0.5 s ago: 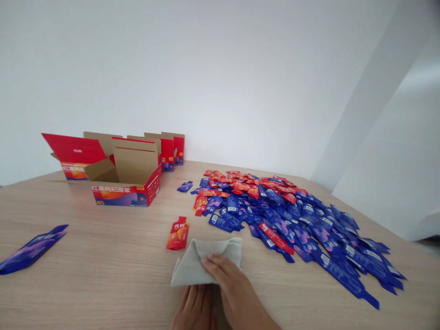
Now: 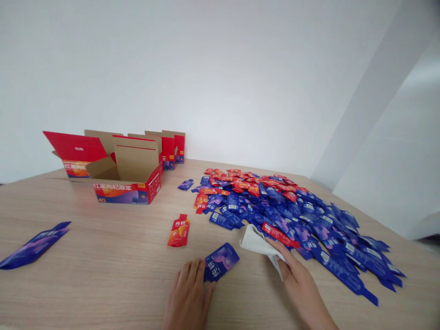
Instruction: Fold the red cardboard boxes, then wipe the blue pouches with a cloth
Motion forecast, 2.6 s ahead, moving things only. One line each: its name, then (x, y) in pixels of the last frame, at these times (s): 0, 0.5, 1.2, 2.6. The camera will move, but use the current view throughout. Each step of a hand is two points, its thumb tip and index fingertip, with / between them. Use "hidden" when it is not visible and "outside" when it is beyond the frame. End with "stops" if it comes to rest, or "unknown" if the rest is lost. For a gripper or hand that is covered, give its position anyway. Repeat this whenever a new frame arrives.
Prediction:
white cloth: (263, 247) (285, 257) (284, 261) (259, 246)
left hand: (206, 282)/(207, 262) (219, 290)/(218, 257) (212, 281)/(218, 270) (220, 309)/(210, 283)
right hand: (278, 257)/(266, 240) (297, 255)/(286, 242) (296, 257)/(284, 245) (254, 252)/(245, 241)

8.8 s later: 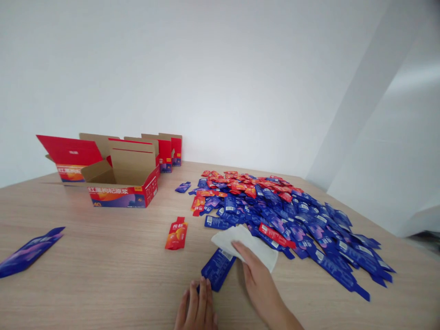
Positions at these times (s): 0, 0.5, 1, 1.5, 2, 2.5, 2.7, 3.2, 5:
white cloth: (246, 246) (250, 247) (257, 252) (260, 252) (233, 251) (261, 254) (261, 254) (261, 252) (262, 256)
blue pouch: hidden hidden hidden (222, 264) (217, 274) (220, 258) (221, 259) (218, 260) (109, 252)
right hand: (243, 265)/(229, 246) (247, 266)/(232, 245) (257, 268)/(242, 247) (258, 265)/(245, 250) (236, 283)/(215, 258) (259, 269)/(246, 252) (259, 269)/(246, 252) (259, 267)/(248, 253) (261, 266)/(251, 256)

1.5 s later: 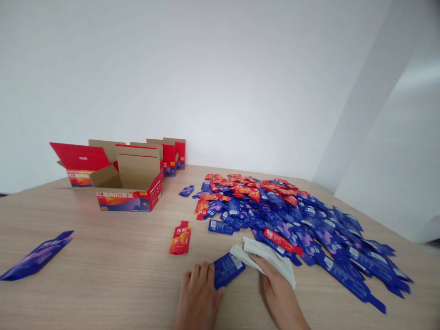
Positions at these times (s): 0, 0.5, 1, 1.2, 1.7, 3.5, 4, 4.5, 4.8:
white cloth: (265, 258) (238, 257) (266, 260) (266, 260) (267, 258) (268, 262) stops
blue pouch: (227, 270) (221, 281) (224, 263) (226, 265) (223, 266) (115, 256) (79, 248) (77, 247) (73, 252)
left hand: (213, 286)/(213, 267) (211, 286)/(215, 276) (207, 280)/(213, 269) (214, 277)/(214, 262) (214, 281)/(211, 262) (108, 267)/(117, 250) (79, 258)/(87, 241) (95, 245)/(99, 233) (173, 230)/(179, 225)
right hand: (264, 272)/(249, 256) (241, 291)/(220, 263) (265, 276)/(251, 258) (265, 276)/(251, 257) (265, 274)/(253, 259) (266, 272)/(256, 262) unknown

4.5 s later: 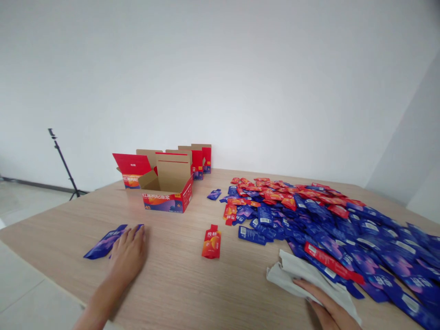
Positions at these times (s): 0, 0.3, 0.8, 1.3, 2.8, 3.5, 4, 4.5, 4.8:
white cloth: (311, 283) (310, 283) (306, 281) (307, 280) (307, 281) (271, 291) (321, 303) (263, 285) (315, 294)
blue pouch: (252, 236) (252, 236) (254, 235) (250, 253) (257, 306) (257, 299) (257, 294) (270, 292) (278, 291)
left hand: (143, 237)/(146, 227) (206, 232)/(210, 227) (256, 247)/(255, 232) (245, 263)/(245, 248) (242, 323)/(250, 292) outside/(247, 306) outside/(243, 302) (231, 329)/(239, 306) (238, 328)/(242, 300)

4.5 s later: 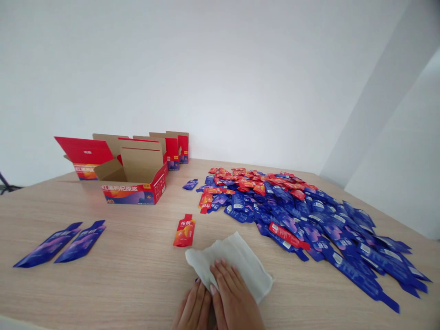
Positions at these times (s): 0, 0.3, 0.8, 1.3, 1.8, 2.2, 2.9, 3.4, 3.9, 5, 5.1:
white cloth: (232, 265) (274, 265) (261, 259) (260, 266) (256, 264) (270, 263) (278, 264) (256, 261) (243, 264) (269, 260) (244, 262)
blue pouch: (238, 270) (245, 267) (245, 270) (231, 270) (226, 275) (234, 269) (238, 267) (231, 273) hidden (233, 270) (233, 269)
left hand: (201, 309)/(209, 287) (207, 307)/(212, 282) (237, 303)/(239, 273) (239, 303)/(238, 276) (216, 302)/(223, 279) (213, 300)/(224, 275) (218, 297)/(224, 275) (215, 297)/(223, 276) stops
right hand: (215, 288)/(209, 267) (250, 274)/(248, 256) (265, 268)/(262, 253) (248, 278)/(240, 260) (241, 275)/(234, 257) (251, 268)/(245, 253) (260, 269)/(253, 253) (240, 275)/(230, 258) (231, 282)/(220, 265) (245, 273)/(238, 254) (236, 280)/(224, 261)

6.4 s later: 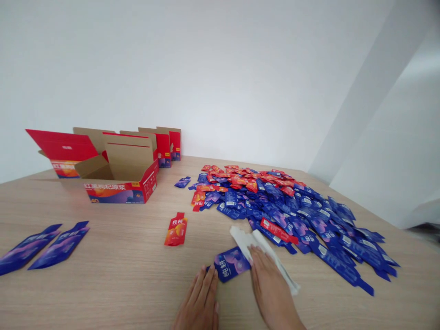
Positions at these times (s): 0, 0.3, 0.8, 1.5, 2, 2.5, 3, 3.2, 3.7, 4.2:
white cloth: (263, 257) (231, 258) (263, 259) (233, 260) (242, 260) (250, 257) (256, 257) (238, 258) (237, 259) (273, 257)
blue pouch: (230, 264) (229, 265) (228, 265) hidden hidden (221, 269) (223, 267) (224, 266) (227, 265) (229, 264)
left hand: (205, 299)/(217, 274) (207, 301)/(219, 275) (207, 300)/(218, 274) (208, 299)/(219, 275) (207, 297)/(217, 276) (206, 298)/(219, 274) (206, 298)/(219, 275) (206, 298)/(219, 274) (206, 298)/(219, 274) (215, 280)/(215, 261)
right hand: (252, 265)/(245, 250) (226, 277)/(215, 258) (238, 269)/(232, 249) (226, 279)/(215, 262) (230, 277)/(220, 258) (231, 275)/(223, 256) (234, 271)/(226, 251) (231, 277)/(218, 258) (232, 280)/(217, 261) (263, 264)/(258, 251)

